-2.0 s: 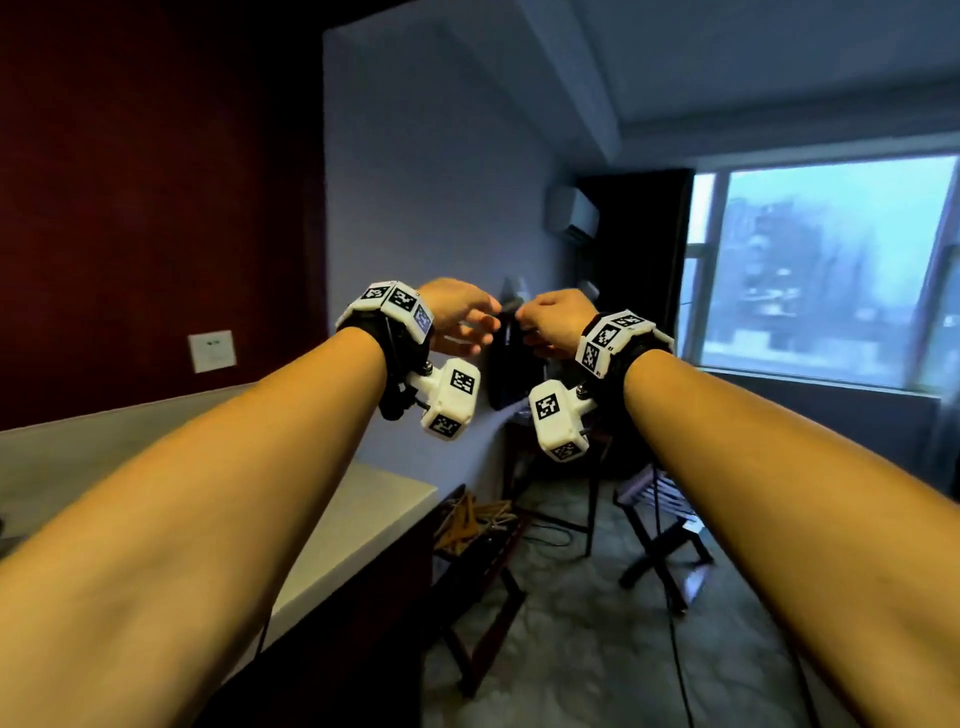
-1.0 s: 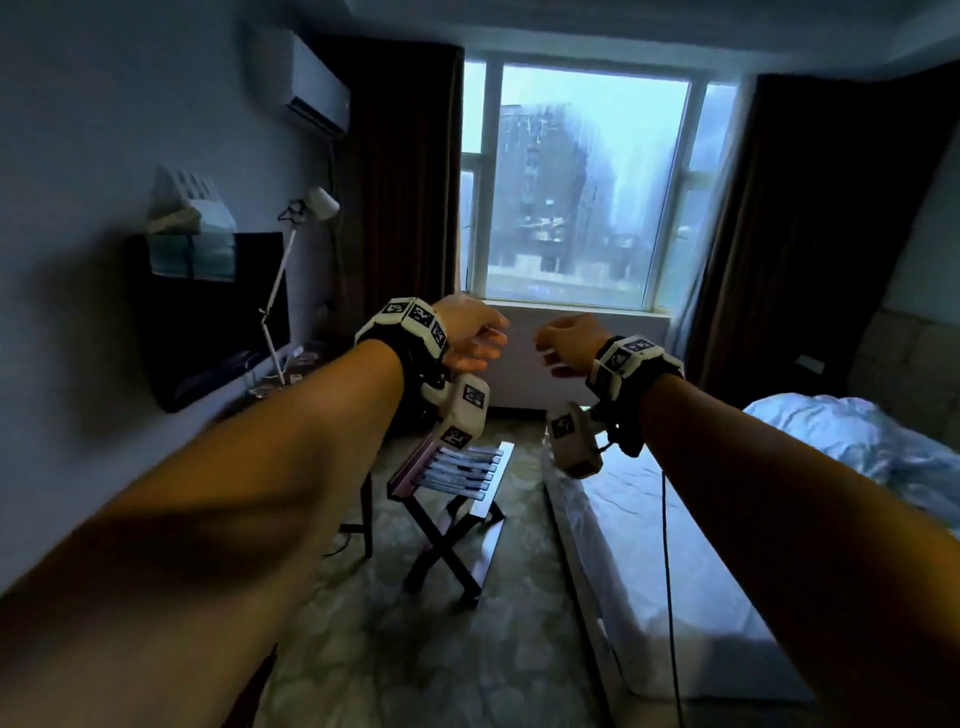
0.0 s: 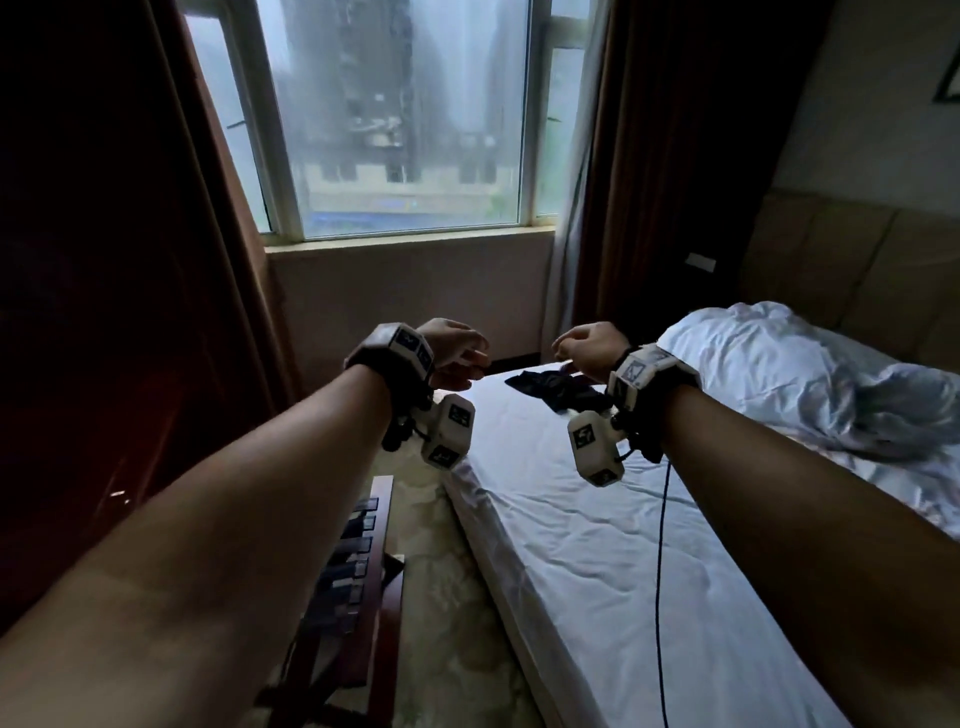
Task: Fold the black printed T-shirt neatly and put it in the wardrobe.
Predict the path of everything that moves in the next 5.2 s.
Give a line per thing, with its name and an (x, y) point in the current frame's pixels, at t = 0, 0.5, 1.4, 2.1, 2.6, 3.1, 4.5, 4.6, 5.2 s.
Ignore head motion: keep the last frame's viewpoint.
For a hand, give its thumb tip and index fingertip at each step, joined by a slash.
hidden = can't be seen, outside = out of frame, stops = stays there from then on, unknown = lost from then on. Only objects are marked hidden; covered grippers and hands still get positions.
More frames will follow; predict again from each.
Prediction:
black printed T-shirt: (558, 390) (558, 390) (558, 390) (558, 390) (559, 384) (567, 361) (588, 285) (590, 286) (578, 287)
left hand: (484, 346)/(491, 350) (507, 303)/(511, 306) (528, 324)/(530, 326) (548, 374)/(541, 381) (541, 376)/(535, 381) (566, 345)/(565, 345) (599, 245)/(606, 243) (603, 236)/(603, 242) (602, 210)/(602, 221)
right hand: (561, 349)/(549, 353) (563, 318)/(557, 319) (557, 348)/(552, 346) (562, 381)/(563, 382) (560, 385)/(563, 386) (576, 354)/(571, 351) (611, 224)/(619, 216) (620, 222)/(622, 219) (633, 222)/(637, 233)

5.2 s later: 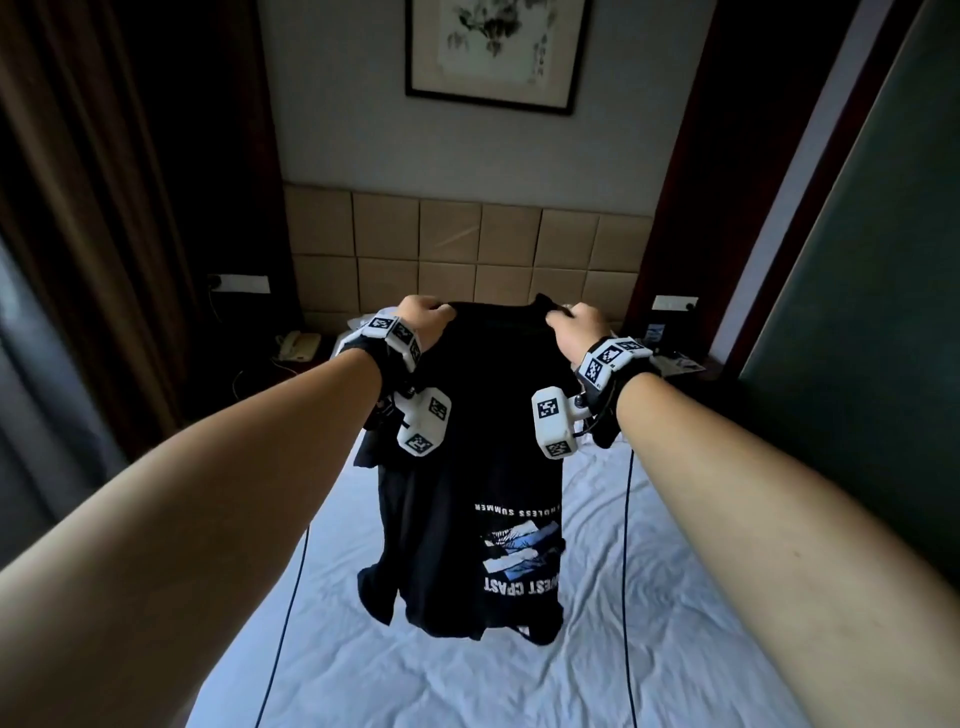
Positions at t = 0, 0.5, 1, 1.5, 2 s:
black printed T-shirt: (477, 468) (503, 481) (504, 457) (530, 502) (512, 464)
left hand: (461, 304)/(460, 325) (494, 337)/(513, 341) (513, 295)/(511, 303) (511, 294)/(517, 304) (506, 292)/(505, 296)
right hand: (549, 313)/(555, 329) (536, 314)/(533, 330) (531, 303)/(518, 302) (512, 310)/(531, 317) (544, 306)/(532, 329)

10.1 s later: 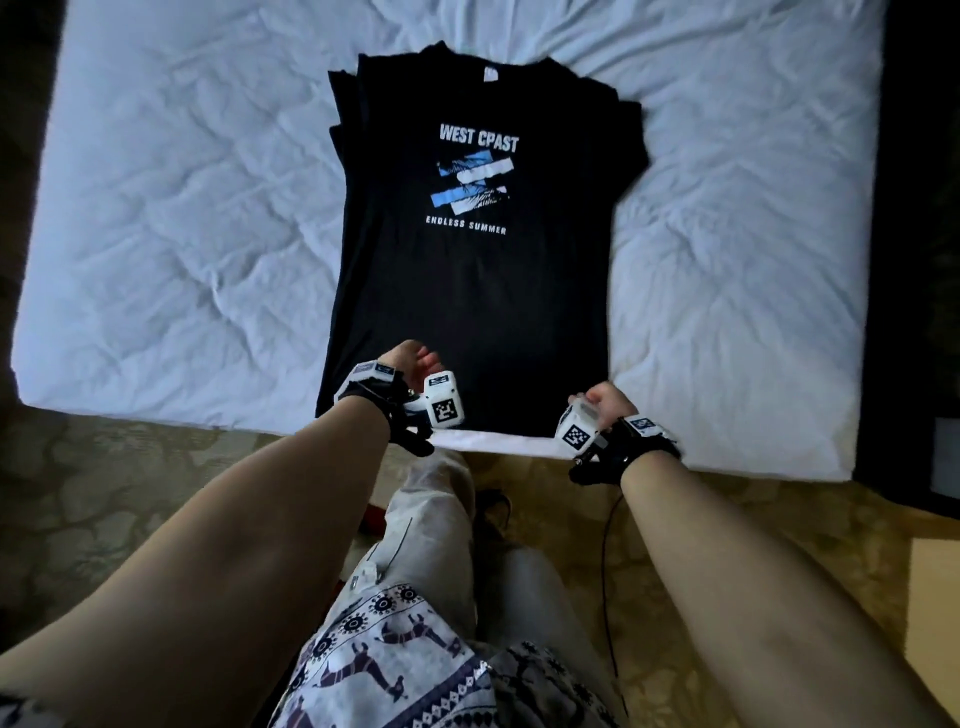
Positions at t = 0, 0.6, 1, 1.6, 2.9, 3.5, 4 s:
black printed T-shirt: (471, 248) (471, 248) (471, 248) (471, 248) (501, 240) (510, 234) (514, 226)
left hand: (424, 355)/(413, 356) (524, 183)/(530, 184) (551, 136)/(560, 135) (581, 120)/(584, 132) (587, 137)/(584, 131) (594, 140)/(584, 133) (582, 150)/(588, 152)
right hand: (586, 398)/(585, 399) (640, 231)/(637, 233) (658, 174)/(658, 173) (631, 131)/(648, 137) (651, 158)/(668, 157) (652, 199)/(702, 164) (658, 190)/(669, 195)

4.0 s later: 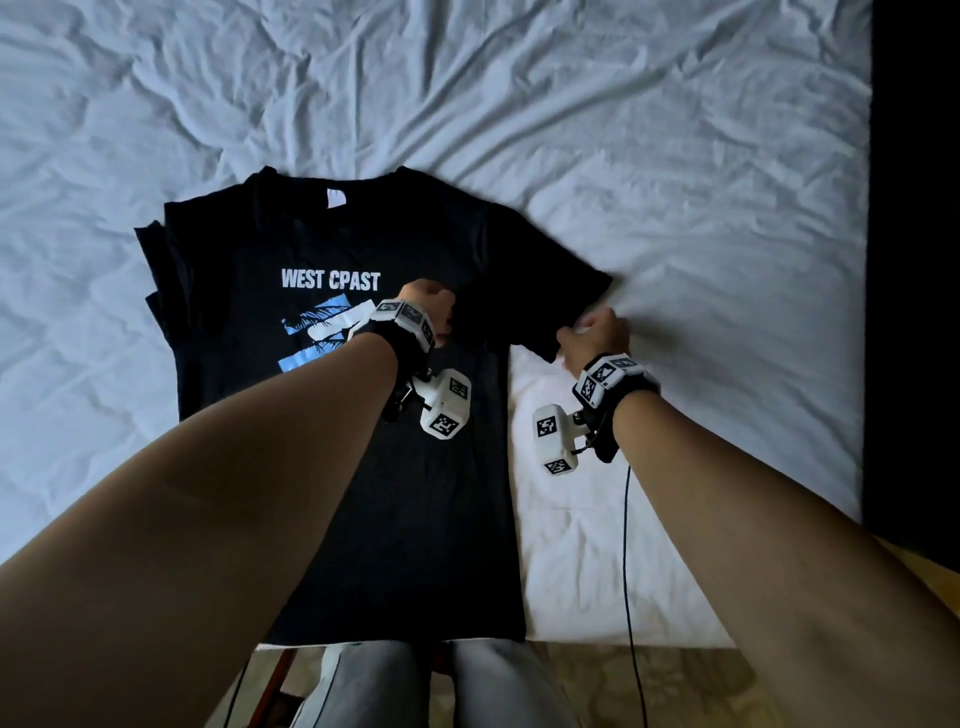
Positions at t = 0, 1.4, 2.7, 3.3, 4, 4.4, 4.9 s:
black printed T-shirt: (363, 414) (302, 405) (301, 404) (294, 405) (284, 408) (313, 407) (326, 406)
left hand: (446, 296)/(456, 296) (142, 300)/(133, 304) (109, 268)/(138, 288) (78, 290)/(79, 281) (68, 320)/(22, 282) (94, 326)/(44, 286) (99, 298)/(100, 327)
right hand: (554, 331)/(573, 328) (220, 302)/(217, 307) (212, 306)/(201, 312) (216, 308)/(202, 314) (195, 318)/(199, 299) stops

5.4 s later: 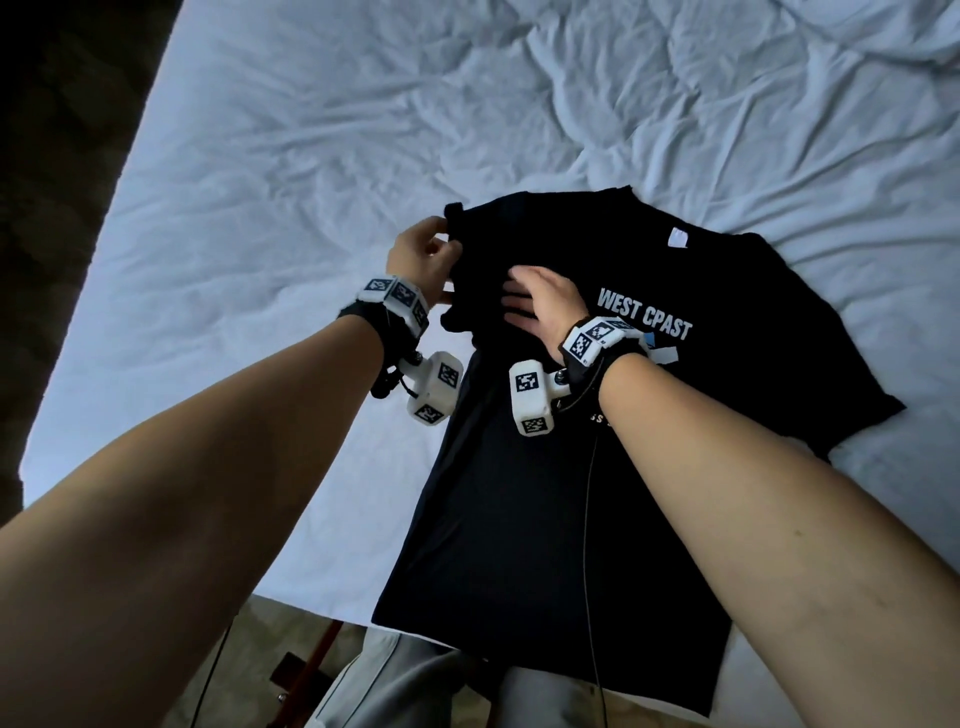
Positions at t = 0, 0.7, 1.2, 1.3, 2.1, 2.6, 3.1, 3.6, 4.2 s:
black printed T-shirt: (591, 435) (589, 433) (588, 424) (586, 429) (586, 429) (586, 429) (630, 448) (644, 457) (660, 450)
left hand: (453, 247)/(464, 236) (490, 301)/(512, 298) (518, 316)/(528, 324) (533, 319)/(549, 326) (761, 392)/(763, 397) (821, 380)/(835, 387) (872, 379)/(873, 387) (804, 353)/(790, 352) (784, 343)/(790, 335)
right hand: (510, 269)/(503, 273) (583, 304)/(604, 287) (571, 358)/(594, 316) (587, 357)/(610, 322) (816, 443)/(818, 446) (864, 427)/(847, 421) (864, 415)/(867, 388) (852, 412)/(848, 398) (797, 412)/(801, 416)

